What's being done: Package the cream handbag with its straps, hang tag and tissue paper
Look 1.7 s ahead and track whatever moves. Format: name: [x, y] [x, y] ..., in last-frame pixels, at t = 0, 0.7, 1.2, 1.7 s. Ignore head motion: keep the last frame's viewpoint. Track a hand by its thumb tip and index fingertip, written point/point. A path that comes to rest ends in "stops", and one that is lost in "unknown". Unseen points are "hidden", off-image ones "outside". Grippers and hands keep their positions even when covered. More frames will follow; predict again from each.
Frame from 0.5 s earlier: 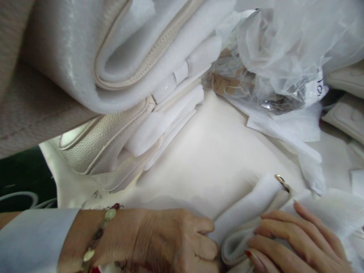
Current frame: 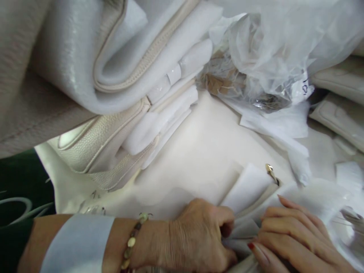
cream handbag straps wrapped in white tissue: [247, 203] [264, 191] [292, 193] [295, 196]
left hand: [230, 255]/[220, 249] [255, 189]/[246, 180] [270, 201]/[260, 197] [286, 203]/[266, 195]
right hand: [263, 257]/[255, 248] [243, 230]/[243, 245] [247, 227]/[245, 242] [250, 217]/[243, 226]

